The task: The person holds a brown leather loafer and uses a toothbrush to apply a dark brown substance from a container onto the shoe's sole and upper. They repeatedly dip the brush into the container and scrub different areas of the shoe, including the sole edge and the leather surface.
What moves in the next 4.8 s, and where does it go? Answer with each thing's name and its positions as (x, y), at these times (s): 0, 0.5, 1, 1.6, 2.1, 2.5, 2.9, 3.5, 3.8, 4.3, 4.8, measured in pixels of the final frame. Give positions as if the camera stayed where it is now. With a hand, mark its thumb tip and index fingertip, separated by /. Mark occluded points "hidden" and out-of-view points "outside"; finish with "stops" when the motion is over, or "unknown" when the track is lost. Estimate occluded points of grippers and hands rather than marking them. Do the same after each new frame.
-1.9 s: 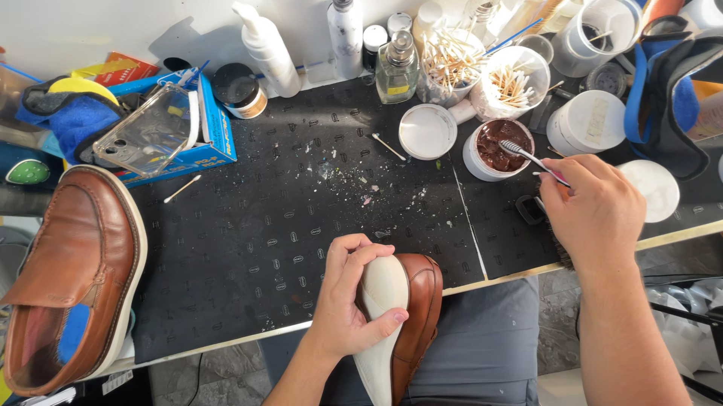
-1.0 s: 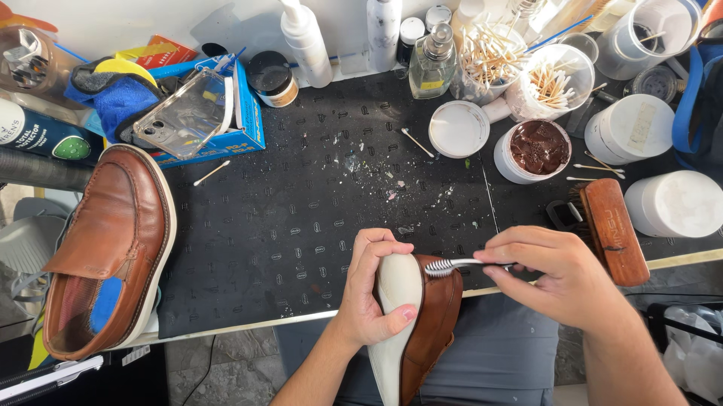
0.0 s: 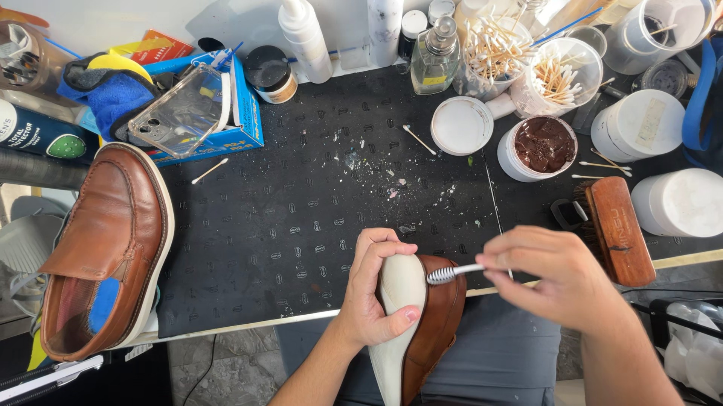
brown leather loafer with white sole: (420, 329) (422, 333) (424, 333) (425, 330) (426, 334) (426, 336) (423, 336) (412, 324) (409, 321) (406, 314) (301, 222)
white and pink toothbrush: (481, 267) (458, 249) (467, 228) (487, 265) (486, 260) (491, 286) (498, 296) (474, 292) (463, 336) (484, 321) (465, 263)
left hand: (417, 312)/(410, 250) (410, 319)/(416, 257) (413, 316)/(420, 256) (417, 314)/(421, 254) (418, 314)/(420, 254) (418, 316)/(421, 256) (416, 315)/(418, 254) (405, 252)/(399, 216) (404, 248)/(398, 214) (374, 245)/(372, 209) (185, 250)/(180, 217)
right hand: (490, 277)/(484, 264) (465, 246)/(454, 247) (476, 236)/(461, 233) (499, 267)/(493, 256) (501, 274)/(495, 259) (502, 294)/(500, 279) (496, 298)/(505, 292) (480, 298)/(482, 294) (464, 332)/(470, 327) (498, 324)/(489, 306) (440, 260)/(422, 227)

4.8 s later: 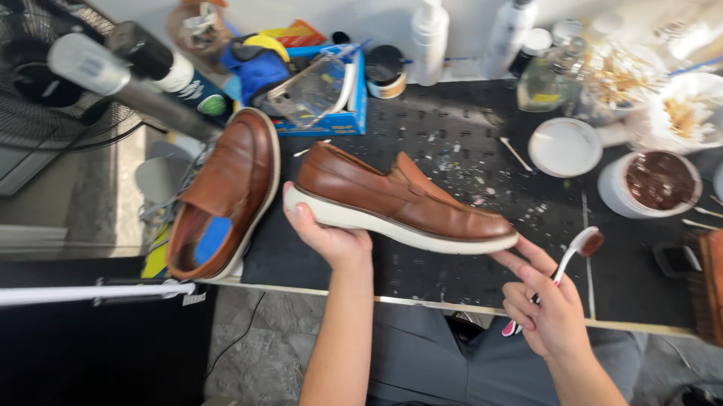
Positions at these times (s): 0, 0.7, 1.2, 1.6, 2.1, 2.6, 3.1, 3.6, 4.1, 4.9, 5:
brown leather loafer with white sole: (398, 206) (407, 208) (407, 187) (415, 180) (419, 173) (435, 173) (438, 177) (439, 177) (445, 183) stops
white and pink toothbrush: (555, 280) (514, 212) (484, 201) (481, 207) (686, 248) outside outside (711, 227) (478, 239) (465, 230) (464, 227)
left hand: (295, 209)/(290, 181) (356, 265)/(308, 238) (376, 268)/(313, 222) (402, 272)/(348, 222) (407, 257)/(358, 213) (433, 255)/(377, 209) (434, 260)/(381, 216) (434, 259)/(382, 217) (432, 265)/(388, 225) stops
right hand: (528, 271)/(511, 236) (487, 204)/(504, 167) (450, 192)/(464, 157) (446, 204)/(455, 170) (671, 259)/(697, 253) outside outside outside (482, 251)/(481, 230) (470, 238)/(472, 219) (469, 238)/(470, 219)

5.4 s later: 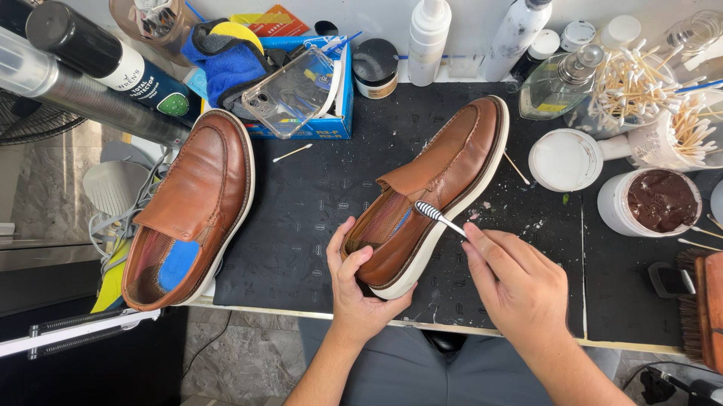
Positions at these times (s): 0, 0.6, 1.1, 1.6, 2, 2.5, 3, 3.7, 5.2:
brown leather loafer with white sole: (429, 196) (431, 196) (431, 196) (433, 195) (431, 195) (431, 196) (427, 195) (432, 195) (538, 317)
white and pink toothbrush: (462, 232) (451, 238) (465, 227) (454, 243) (469, 224) (436, 260) (450, 238) (446, 257) outside
left hand: (416, 284)/(370, 248) (416, 285)/(370, 248) (418, 283)/(371, 247) (417, 283)/(372, 247) (416, 283)/(372, 247) (416, 282)/(365, 246) (413, 282)/(360, 242) (421, 282)/(315, 235) (533, 367)/(531, 359)
right hand: (463, 251)/(466, 231) (459, 253)/(459, 229) (464, 247)/(464, 227) (475, 247)/(468, 231) (469, 240)/(468, 224) (444, 263)/(443, 248) (447, 246)/(451, 236) (444, 272)/(445, 259) outside

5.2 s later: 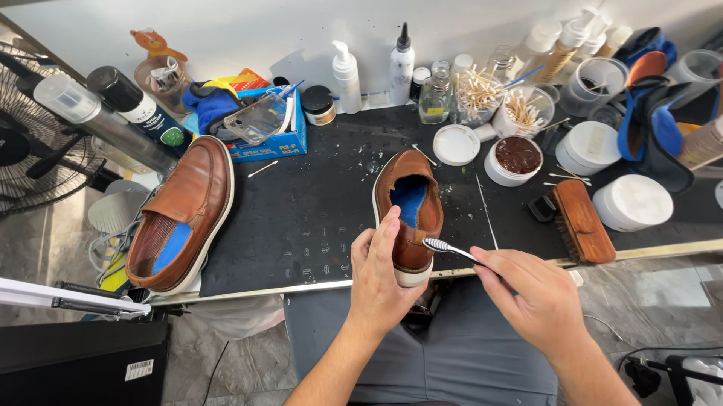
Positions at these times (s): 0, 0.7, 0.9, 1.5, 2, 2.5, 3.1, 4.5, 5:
brown leather loafer with white sole: (408, 212) (416, 212) (416, 213) (412, 218) (420, 215) (414, 214) (389, 168) (400, 171) (408, 168)
white and pink toothbrush: (469, 257) (501, 238) (516, 239) (541, 174) (537, 166) (540, 165) (482, 214) (463, 235) (451, 251)
left hand: (429, 267)/(394, 219) (442, 269)/(400, 216) (449, 274)/(390, 205) (447, 283)/(383, 207) (447, 281)/(398, 208) (450, 275)/(387, 194) (436, 230)/(368, 157) (405, 245)/(431, 192) (402, 247)/(423, 187)
right hand: (483, 269)/(482, 250) (499, 252)/(502, 234) (519, 248)/(522, 230) (545, 188)/(546, 176) (545, 179)/(546, 169) (547, 179)/(547, 171) (484, 222)/(489, 205) (477, 239)/(472, 227) (465, 256)/(458, 246)

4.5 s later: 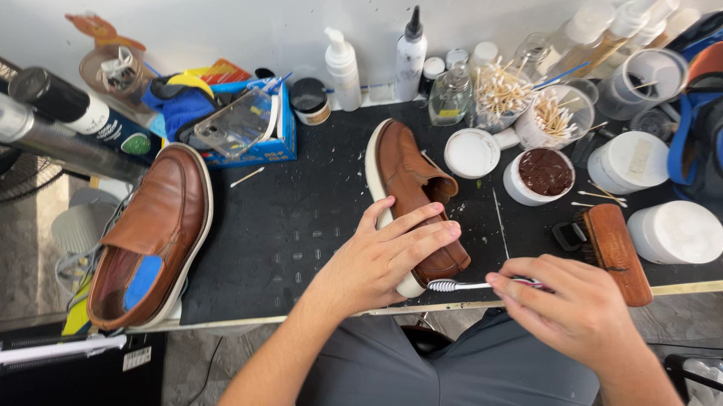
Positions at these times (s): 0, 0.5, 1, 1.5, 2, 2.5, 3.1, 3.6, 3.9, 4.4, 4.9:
brown leather loafer with white sole: (411, 197) (421, 194) (421, 193) (422, 194) (421, 192) (419, 191) (423, 194) stops
white and pink toothbrush: (486, 285) (466, 290) (473, 269) (468, 283) (437, 293) (432, 310) (436, 294) (446, 287) (552, 244) (574, 193) (470, 289)
left hand: (413, 284)/(449, 233) (409, 287)/(439, 225) (411, 260)/(407, 225) (410, 254)/(410, 227) (410, 246)/(408, 225) (408, 244)/(406, 224) (411, 247)/(410, 228) (411, 249)/(410, 226) (409, 249)/(406, 219) (412, 247)/(391, 204) (413, 247)/(398, 206)
right hand: (503, 291)/(498, 279) (483, 297)/(476, 286) (481, 277)/(478, 268) (472, 288)/(476, 286) (434, 310)/(441, 304) (428, 321)/(436, 316) (430, 314)/(437, 310) (442, 308)/(447, 304) (551, 256)/(558, 251) (580, 206)/(583, 205) (480, 292)/(478, 285)

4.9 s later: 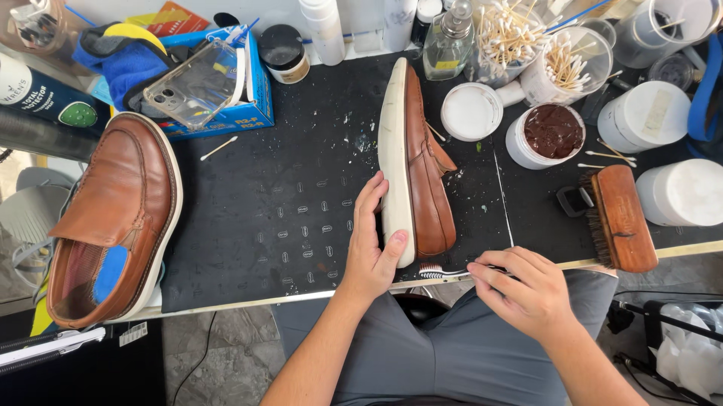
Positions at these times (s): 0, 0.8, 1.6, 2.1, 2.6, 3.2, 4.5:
white and pink toothbrush: (467, 272) (467, 258) (469, 237) (471, 247) (472, 232) (466, 250) (465, 239)
right hand: (477, 273)/(475, 267) (474, 253)/(483, 259) (477, 241)/(480, 238) (477, 245)/(480, 242) (476, 234)/(479, 228) (472, 245)/(478, 247) (472, 235)/(478, 235)

